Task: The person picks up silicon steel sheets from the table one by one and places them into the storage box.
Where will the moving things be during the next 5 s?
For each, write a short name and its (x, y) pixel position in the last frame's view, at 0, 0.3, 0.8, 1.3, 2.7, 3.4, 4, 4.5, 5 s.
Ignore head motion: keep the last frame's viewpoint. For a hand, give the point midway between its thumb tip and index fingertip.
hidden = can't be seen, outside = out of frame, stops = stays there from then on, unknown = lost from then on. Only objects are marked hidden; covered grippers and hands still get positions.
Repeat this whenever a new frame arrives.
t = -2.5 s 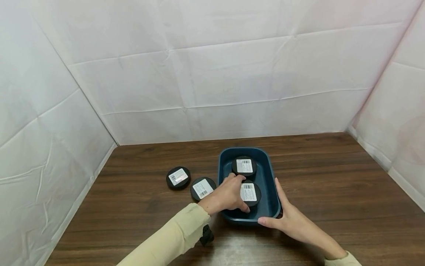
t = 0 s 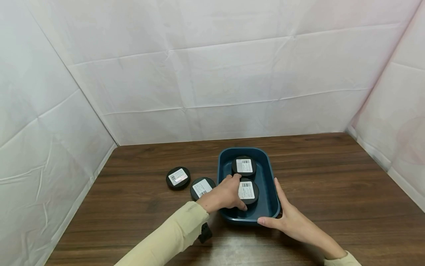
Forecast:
left hand: (244, 189) (244, 188) (244, 182) (240, 181) (219, 190) (205, 192) (201, 188) stops

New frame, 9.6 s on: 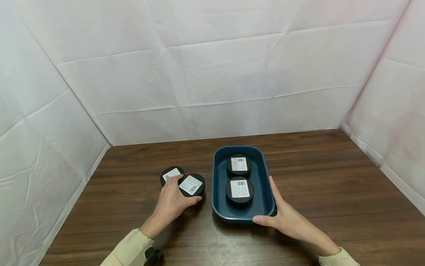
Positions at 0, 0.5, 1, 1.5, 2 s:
black round disc with white label: (191, 185) (194, 182) (199, 181) (206, 179) (212, 177)
left hand: (194, 184) (197, 181) (201, 179) (208, 177) (213, 173)

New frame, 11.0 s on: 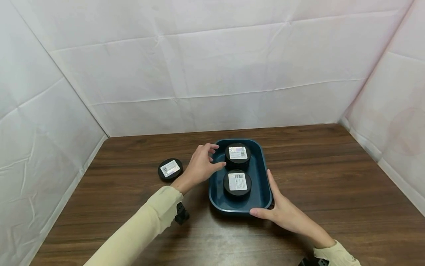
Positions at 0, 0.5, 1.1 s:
left hand: (223, 154) (217, 156) (210, 162)

